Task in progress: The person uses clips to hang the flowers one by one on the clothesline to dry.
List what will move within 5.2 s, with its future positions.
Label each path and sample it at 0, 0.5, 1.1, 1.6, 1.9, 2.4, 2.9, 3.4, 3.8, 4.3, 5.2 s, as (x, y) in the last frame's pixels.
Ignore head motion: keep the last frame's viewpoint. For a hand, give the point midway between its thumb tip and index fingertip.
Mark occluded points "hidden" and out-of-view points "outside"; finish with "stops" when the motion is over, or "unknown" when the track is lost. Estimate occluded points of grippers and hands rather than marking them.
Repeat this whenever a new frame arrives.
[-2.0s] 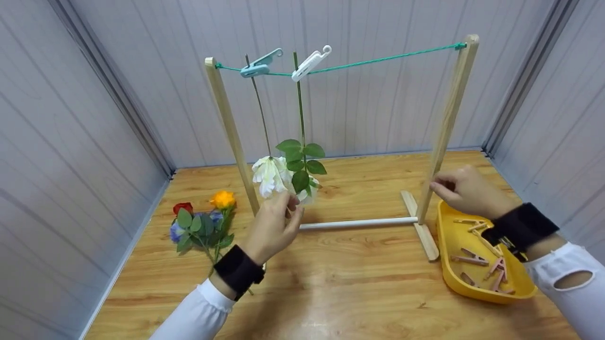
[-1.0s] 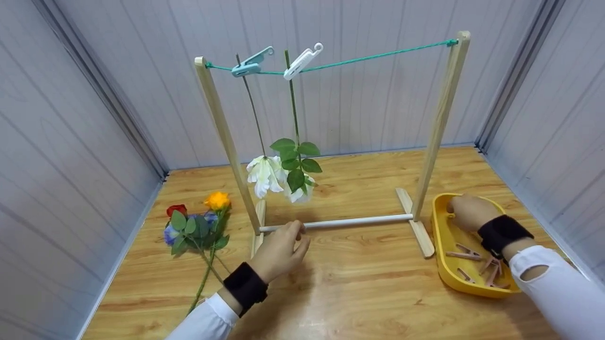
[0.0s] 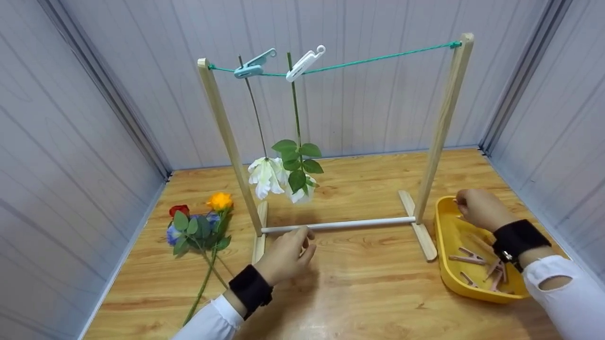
pale yellow clothespin: (460, 210) (455, 203) (409, 214) (374, 225) (366, 230) (359, 239) (355, 245) (356, 259) (352, 261) (366, 254) (372, 260)
left hand: (310, 240) (314, 240) (329, 237) (349, 235) (354, 236) (349, 245) (347, 249) (348, 260) (344, 259) (299, 243) (224, 248)
right hand: (454, 205) (447, 193) (408, 200) (380, 214) (371, 219) (363, 228) (354, 242) (356, 261) (360, 266) (375, 261) (379, 267)

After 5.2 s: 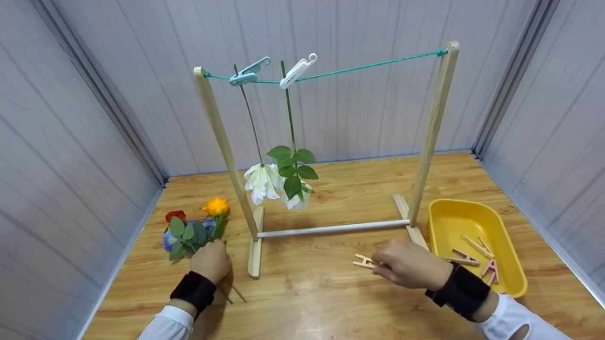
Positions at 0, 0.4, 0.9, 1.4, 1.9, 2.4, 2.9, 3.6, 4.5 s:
red rose with leafy stem: (189, 241) (189, 241) (189, 241) (191, 242) (192, 241) (197, 215) (232, 230) (236, 232) (229, 208)
left hand: (221, 253) (213, 250) (212, 260) (201, 265) (200, 261) (197, 235) (229, 249) (237, 256) (220, 208)

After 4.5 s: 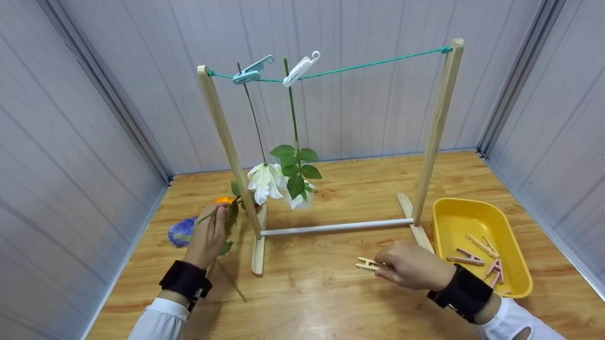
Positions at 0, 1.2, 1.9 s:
pale yellow clothespin: (369, 264) (374, 224) (373, 175)
red rose with leafy stem: (233, 206) (233, 190) (281, 213)
left hand: (224, 206) (242, 183) (282, 175)
right hand: (374, 270) (382, 230) (379, 186)

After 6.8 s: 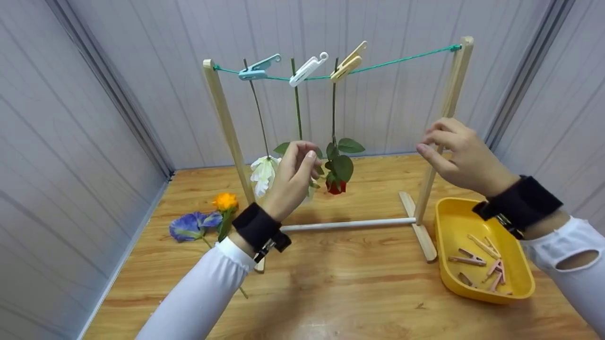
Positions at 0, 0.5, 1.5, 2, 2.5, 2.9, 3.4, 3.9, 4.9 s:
pale yellow clothespin: (486, 246) (486, 246) hidden hidden (459, 218) (421, 218) (385, 218) (360, 222) (351, 240)

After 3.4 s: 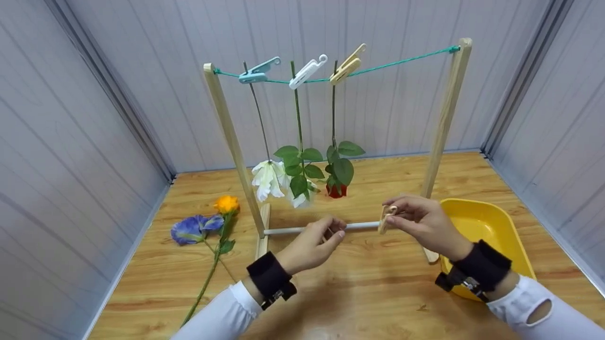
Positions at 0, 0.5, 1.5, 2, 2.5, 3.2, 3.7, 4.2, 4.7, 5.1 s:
pale yellow clothespin: (386, 219) (361, 224) (352, 241) (354, 245) (355, 239) (362, 234) (363, 234) (365, 238) stops
orange flower with long stem: (219, 248) (219, 248) (219, 248) (219, 248) (219, 248) (219, 248) (219, 248) (222, 248) (225, 246) (242, 244)
left hand: (342, 230) (355, 229) (337, 244) (339, 246) (332, 236) (251, 218) (213, 248) (219, 254) (222, 250) (240, 251)
right hand: (385, 217) (363, 223) (352, 238) (355, 245) (363, 242) (369, 239) (371, 239) (373, 244) stops

